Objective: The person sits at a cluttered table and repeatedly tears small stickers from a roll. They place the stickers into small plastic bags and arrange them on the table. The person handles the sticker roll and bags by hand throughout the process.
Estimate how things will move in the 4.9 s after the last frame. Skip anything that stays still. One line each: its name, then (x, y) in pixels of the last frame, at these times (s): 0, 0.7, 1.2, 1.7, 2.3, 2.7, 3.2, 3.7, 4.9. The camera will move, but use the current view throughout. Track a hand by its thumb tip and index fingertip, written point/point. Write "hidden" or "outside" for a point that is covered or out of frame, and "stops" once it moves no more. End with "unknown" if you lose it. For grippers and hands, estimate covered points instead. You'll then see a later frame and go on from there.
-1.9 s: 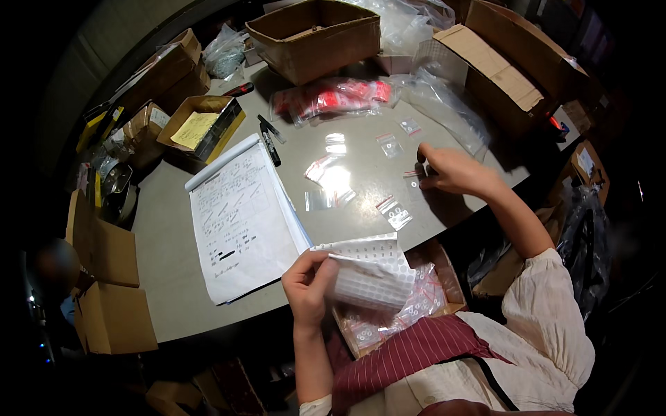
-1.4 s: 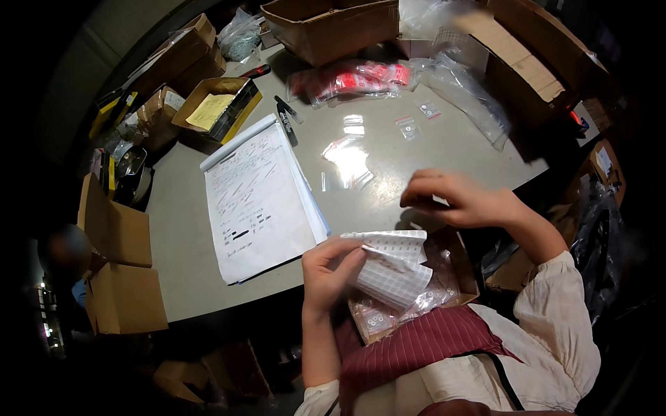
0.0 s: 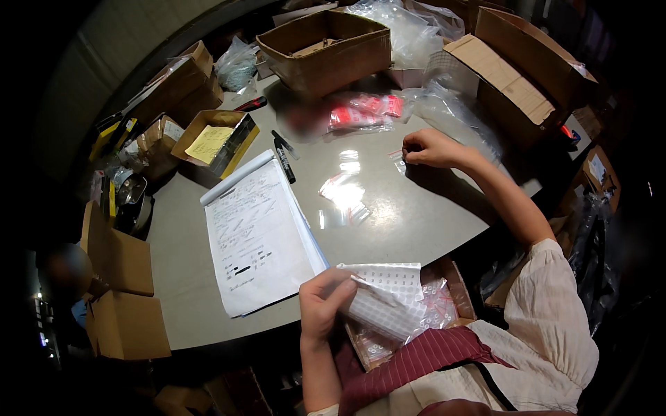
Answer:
small zip bag with washer: (401, 161) (398, 229) stops
small zip bag with washer: hidden (428, 144) (404, 179) (404, 179) (404, 182) (405, 191) (407, 207) (407, 207) (421, 219)
left hand: (352, 284)/(356, 279) (343, 282)/(349, 276) (342, 281)/(346, 277) (342, 283)/(347, 277) (351, 287)/(355, 281) (352, 284)/(355, 279) (364, 284)/(365, 279) (369, 287)/(367, 282) (363, 287)/(362, 279)
right hand: (410, 161)/(411, 157) (424, 164)/(427, 151) (427, 155)/(422, 144) (424, 148)/(424, 130) (416, 208)/(408, 186) (418, 197)/(409, 182) (384, 248)/(379, 235) (365, 272)/(364, 261) (430, 214)/(424, 208)

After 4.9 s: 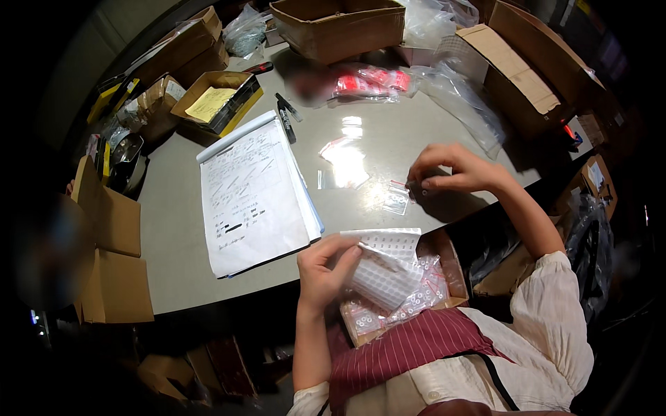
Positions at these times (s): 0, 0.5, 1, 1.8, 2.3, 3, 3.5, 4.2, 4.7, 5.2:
white sticker sheet: (385, 266) (384, 267) (373, 265) (373, 244) (381, 251) (379, 258) (372, 257) (373, 256) (380, 255) (382, 256)
left hand: (356, 253)/(356, 245) (355, 254)/(356, 246) (325, 252)/(329, 246) (334, 230)/(336, 225) (354, 241)/(350, 230) (363, 244)/(358, 231) (351, 243)/(347, 232) (345, 258)/(342, 244) (350, 264)/(350, 250) (356, 262)/(356, 248)
right hand: (428, 185)/(423, 179) (441, 177)/(438, 171) (436, 186)/(430, 164) (391, 238)/(377, 217) (388, 225)/(372, 221) (386, 237)/(382, 220) (383, 237)/(378, 222) (398, 222)/(381, 201) (399, 233)/(386, 215) (393, 240)/(387, 225)

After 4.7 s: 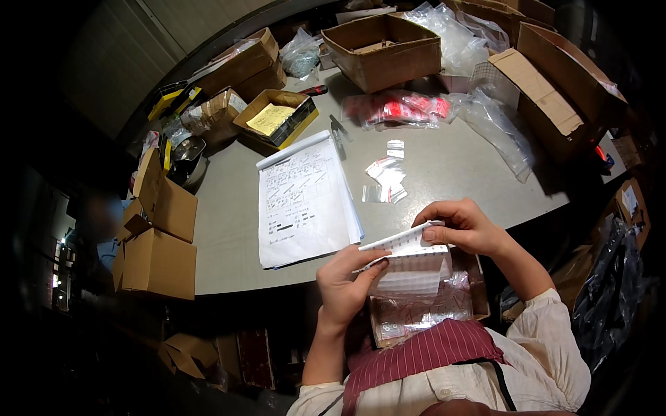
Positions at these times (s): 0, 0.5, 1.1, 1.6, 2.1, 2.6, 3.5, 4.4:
pile of small zip bags: (386, 179) (386, 179) (386, 179) (399, 183) stops
small red-striped zip bag: hidden hidden hidden hidden (455, 178) (453, 164) stops
left hand: (382, 265)/(383, 252) (386, 264)/(388, 251) (379, 253)/(378, 243) (383, 249)/(383, 242) (399, 234)/(398, 228) stops
right hand: (426, 242)/(417, 226) (420, 248)/(417, 235) (413, 230)/(406, 217) (408, 220)/(409, 176) (458, 195)/(453, 180) (443, 227)/(437, 215) (447, 173)/(446, 165) (436, 228)/(421, 212)

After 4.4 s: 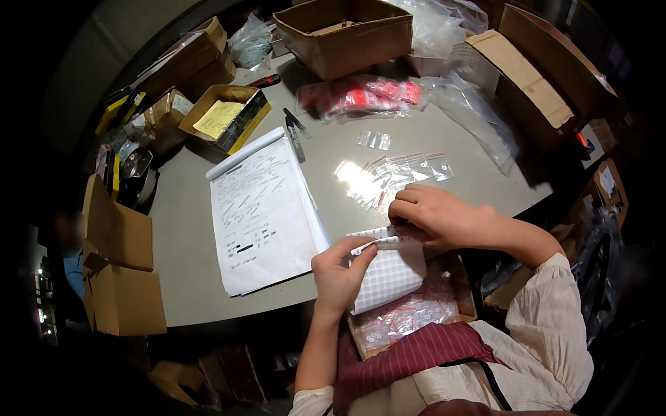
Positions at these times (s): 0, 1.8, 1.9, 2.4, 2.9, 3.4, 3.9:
right hand: (415, 233)/(398, 218) (394, 234)/(386, 221) (397, 232)/(383, 221) (384, 177)/(384, 166) (400, 146)/(406, 134) (394, 150)/(415, 143) (409, 136)/(402, 123)

